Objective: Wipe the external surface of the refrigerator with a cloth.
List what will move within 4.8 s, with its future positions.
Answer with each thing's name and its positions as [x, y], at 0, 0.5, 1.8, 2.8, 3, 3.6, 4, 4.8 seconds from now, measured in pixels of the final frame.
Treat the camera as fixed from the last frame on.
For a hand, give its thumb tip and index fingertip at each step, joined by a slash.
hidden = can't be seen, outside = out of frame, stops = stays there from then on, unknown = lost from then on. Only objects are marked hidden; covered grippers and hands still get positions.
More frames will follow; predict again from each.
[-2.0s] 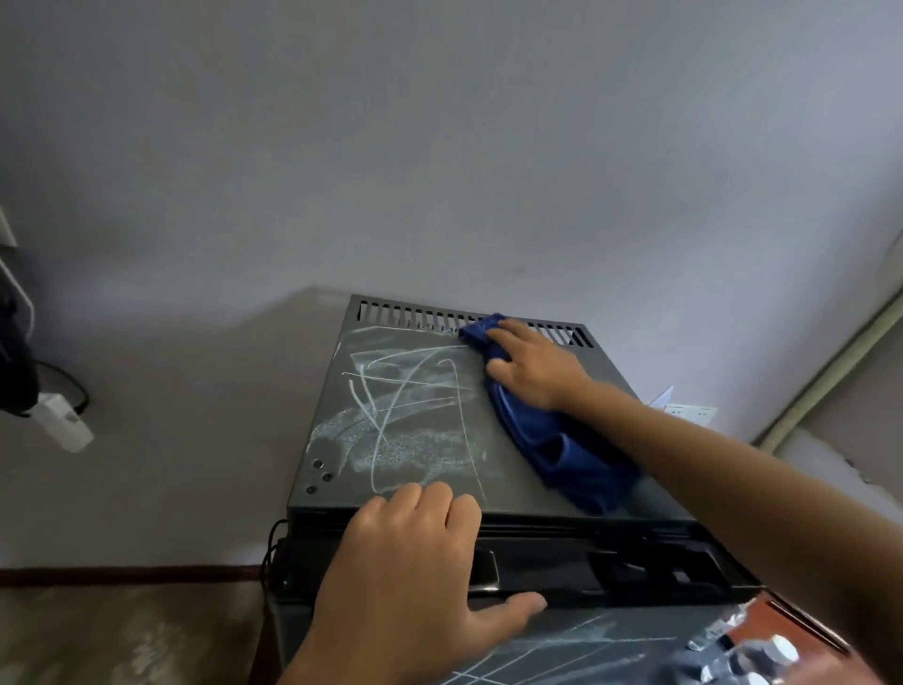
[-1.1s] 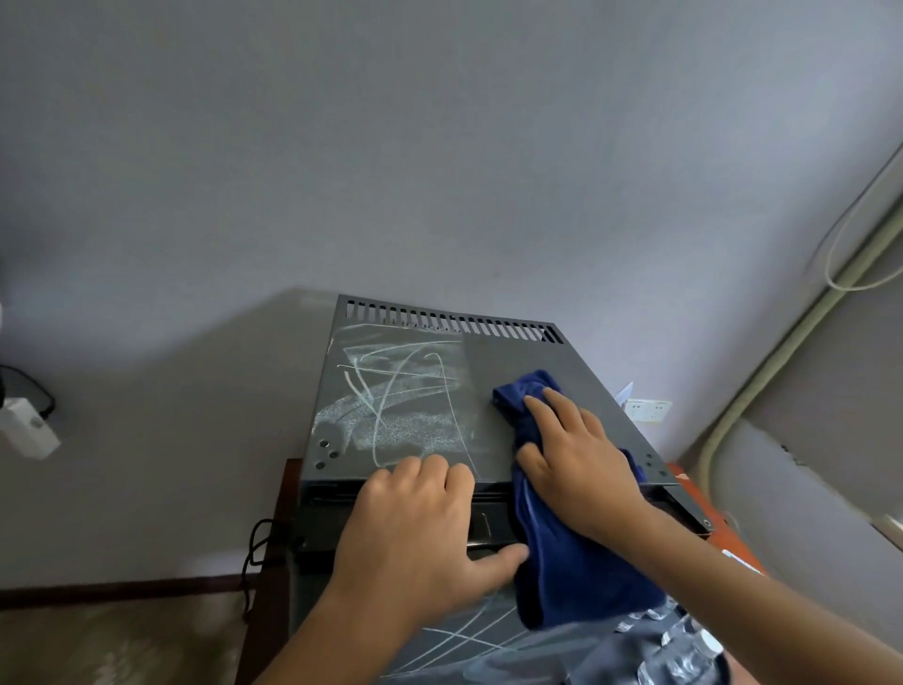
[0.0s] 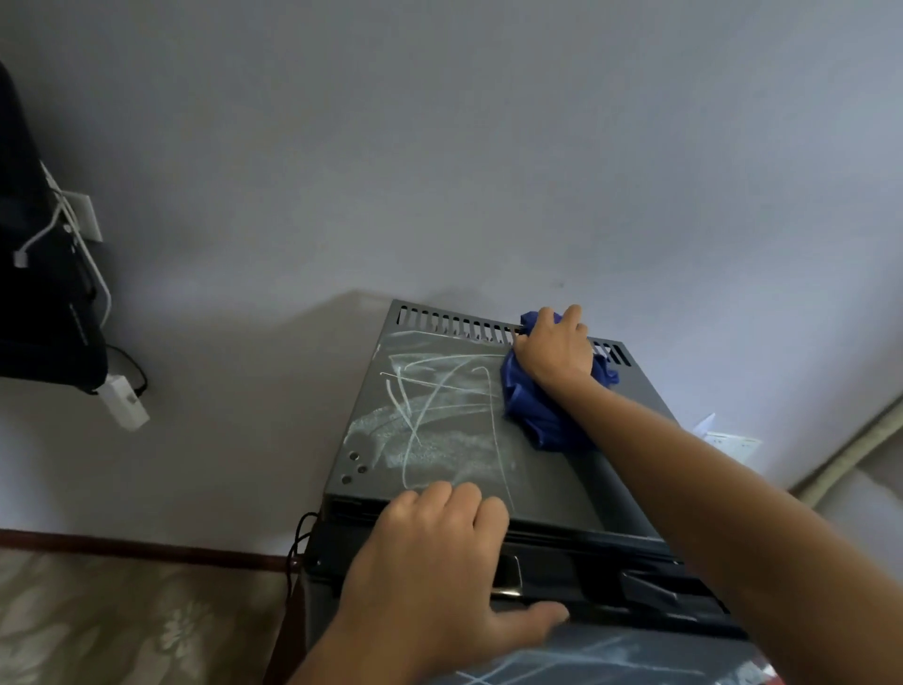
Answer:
blue cloth: [553, 384] [595, 527] [542, 395] [538, 369] [524, 351] [523, 449] [526, 515] [500, 345]
left hand: [558, 605]/[472, 554] [491, 599]/[424, 573] [428, 524]/[377, 537] [363, 524]/[388, 498] [359, 523]/[385, 497] stops
right hand: [528, 335]/[544, 328] [543, 504]/[549, 434] [503, 374]/[519, 359] [496, 343]/[524, 337] [491, 324]/[520, 324] [481, 419]/[502, 387] [479, 471]/[508, 419] [467, 323]/[491, 326]

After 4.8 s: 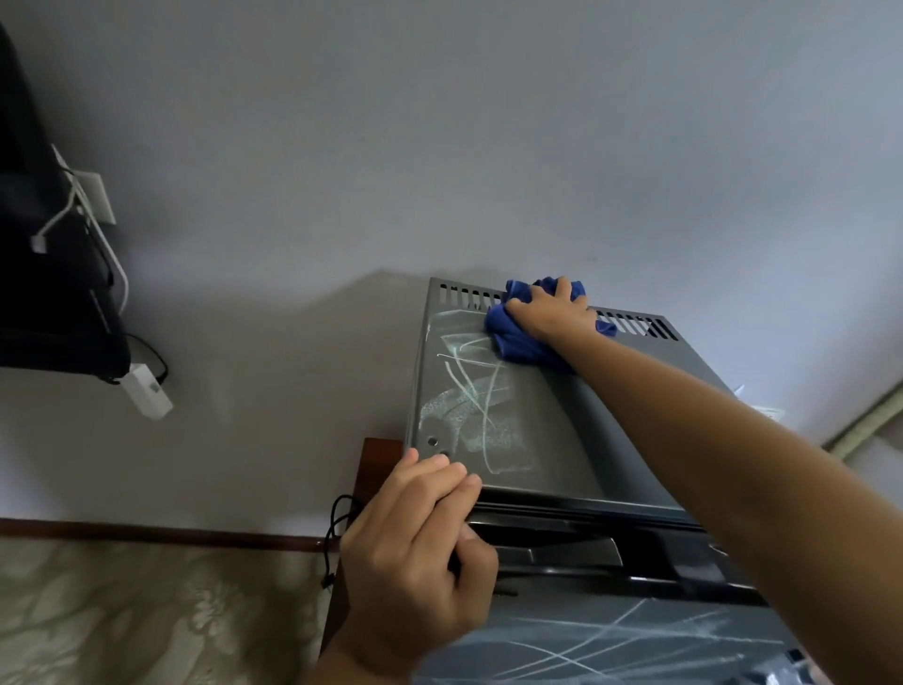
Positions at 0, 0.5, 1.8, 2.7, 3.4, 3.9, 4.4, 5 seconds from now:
blue cloth: [543, 322] [561, 434] [496, 344] [463, 371] [457, 338] [590, 468] [533, 358] [518, 301]
left hand: [453, 507]/[470, 478] [457, 510]/[470, 482] [449, 513]/[469, 474] [465, 480]/[451, 389] [468, 450]/[399, 382] [481, 472]/[413, 379] [542, 347]/[528, 308] [518, 293]/[502, 269]
right hand: [511, 300]/[531, 302] [516, 411]/[535, 368] [461, 334]/[471, 316] [407, 369]/[422, 330] [433, 327]/[436, 310] [641, 519]/[587, 466] [541, 367]/[543, 315] [524, 297]/[526, 274]

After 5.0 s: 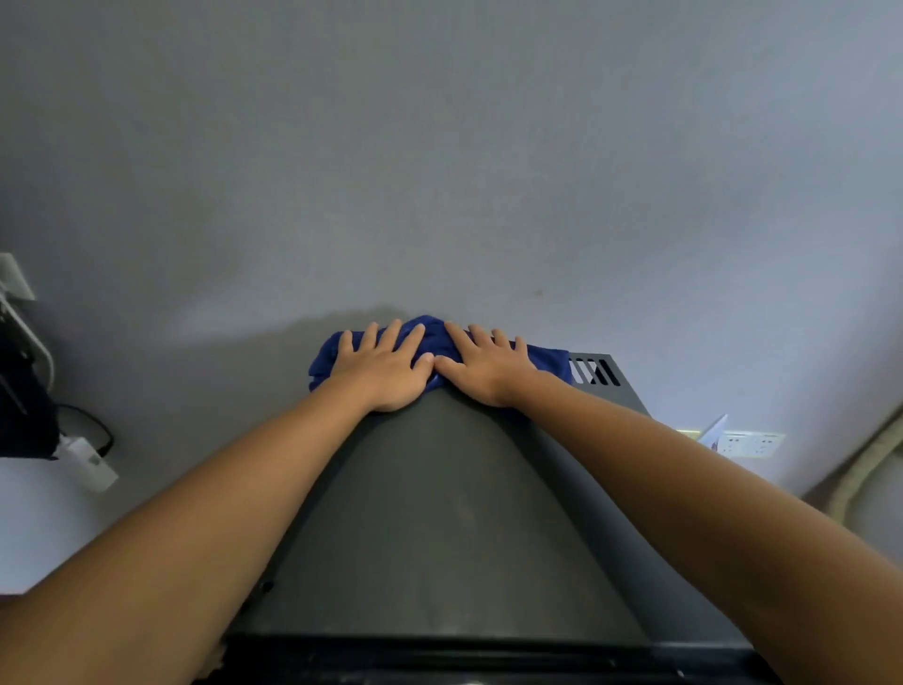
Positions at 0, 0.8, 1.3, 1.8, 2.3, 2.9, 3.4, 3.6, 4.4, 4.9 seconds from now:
blue cloth: [435, 356] [536, 560] [555, 377] [551, 375] [637, 527] outside outside outside [866, 684] [834, 599]
left hand: [429, 349]/[418, 320] [550, 593]/[519, 489] [573, 379]/[548, 346] [569, 370]/[543, 345] [671, 553]/[622, 482] outside outside outside [698, 483]/[668, 439] [698, 484]/[691, 436]
right hand: [436, 353]/[447, 323] [573, 609]/[562, 499] [576, 377]/[573, 341] [579, 356]/[568, 341] [692, 533]/[665, 480] outside outside outside [851, 639]/[840, 557] [808, 619]/[836, 550]

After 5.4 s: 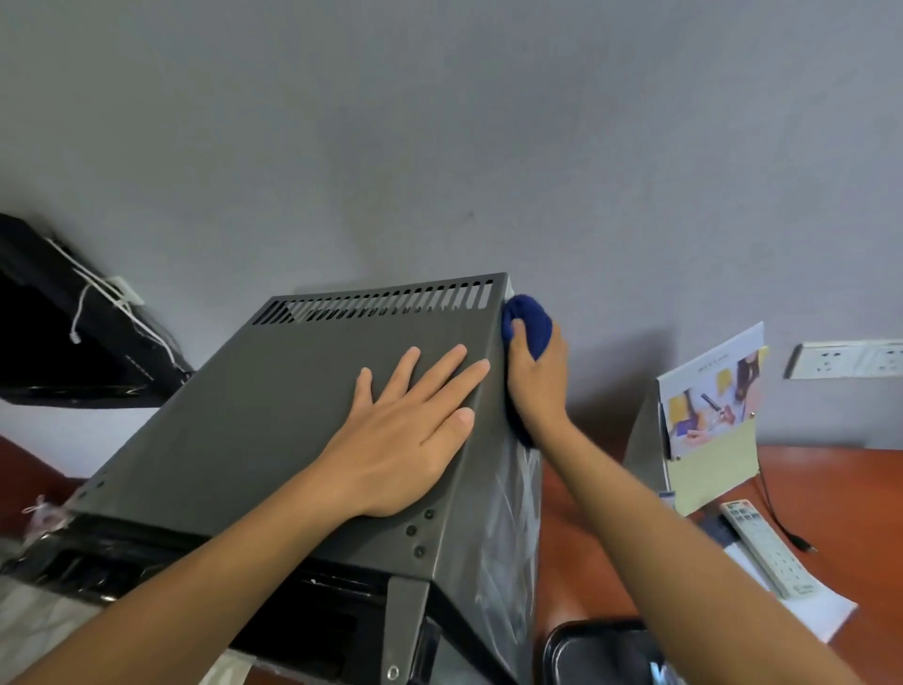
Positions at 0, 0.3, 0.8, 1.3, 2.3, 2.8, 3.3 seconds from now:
blue cloth: [523, 353] [524, 347] [493, 610] [513, 413] [508, 621] [525, 381] [524, 408]
right hand: [516, 325]/[509, 324] [515, 307]/[516, 308] [441, 619]/[457, 562] [499, 414]/[515, 370] [482, 629]/[507, 579] [514, 364]/[506, 350] [512, 383]/[518, 362]

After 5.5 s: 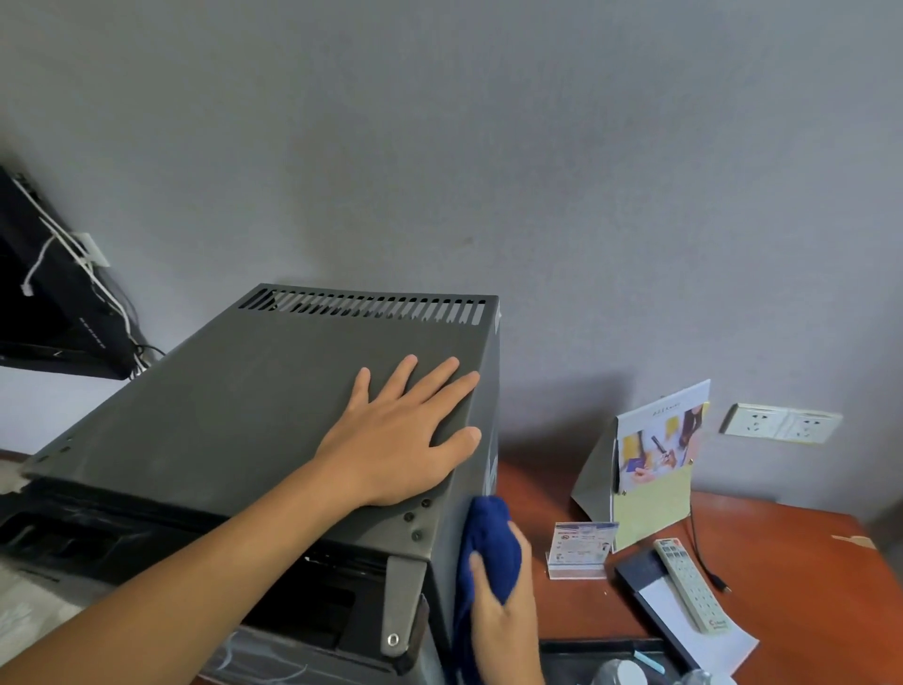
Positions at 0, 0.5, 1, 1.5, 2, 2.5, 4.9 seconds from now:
blue cloth: [485, 572] [504, 418] [479, 612] [485, 588] [505, 426] [478, 587] [488, 458]
left hand: [475, 427]/[478, 364] [472, 422]/[476, 359] [471, 423]/[474, 364] [476, 428]/[478, 364] [472, 422]/[479, 359] [464, 423]/[472, 362] [452, 409]/[469, 363]
right hand: [454, 565]/[465, 539] [498, 383]/[504, 380] [456, 589]/[481, 560] [469, 564]/[490, 537] [499, 393]/[505, 398] [462, 557]/[485, 531] [483, 437]/[496, 423]

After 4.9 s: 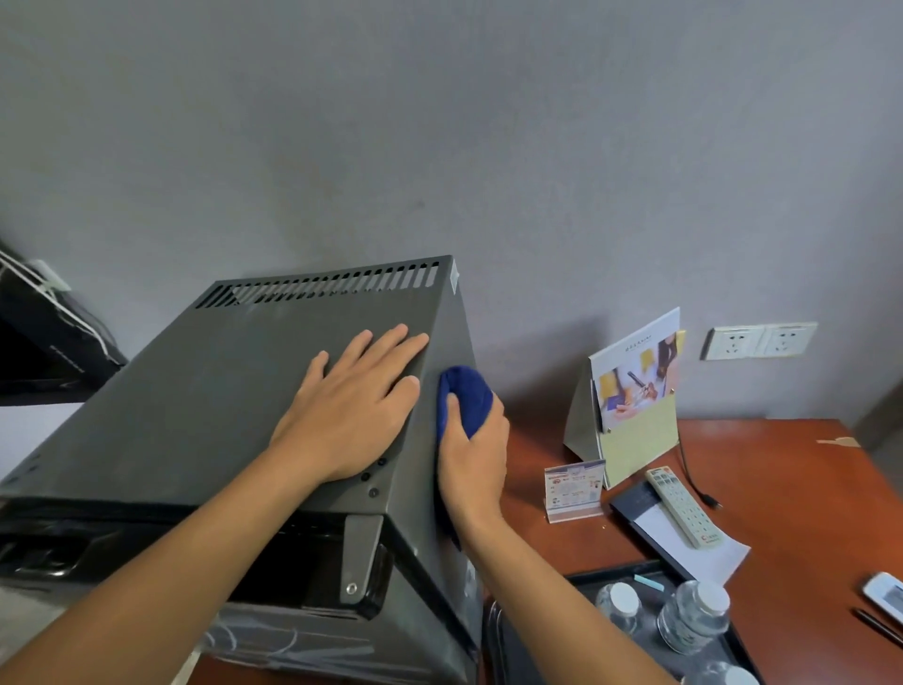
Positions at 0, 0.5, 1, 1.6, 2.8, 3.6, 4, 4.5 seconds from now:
blue cloth: [460, 417] [472, 593] [486, 610] [475, 628] [469, 645] [487, 429] [457, 544] [489, 482]
left hand: [408, 373]/[423, 325] [408, 376]/[423, 328] [409, 376]/[427, 330] [432, 399]/[426, 336] [426, 408]/[428, 334] [426, 394]/[428, 323] [426, 404]/[427, 331] [431, 405]/[431, 323]
right hand: [450, 397]/[465, 382] [463, 582]/[460, 560] [484, 558]/[500, 558] [465, 592]/[486, 556] [460, 602]/[477, 557] [477, 379]/[482, 388] [403, 564]/[432, 502] [482, 435]/[488, 431]

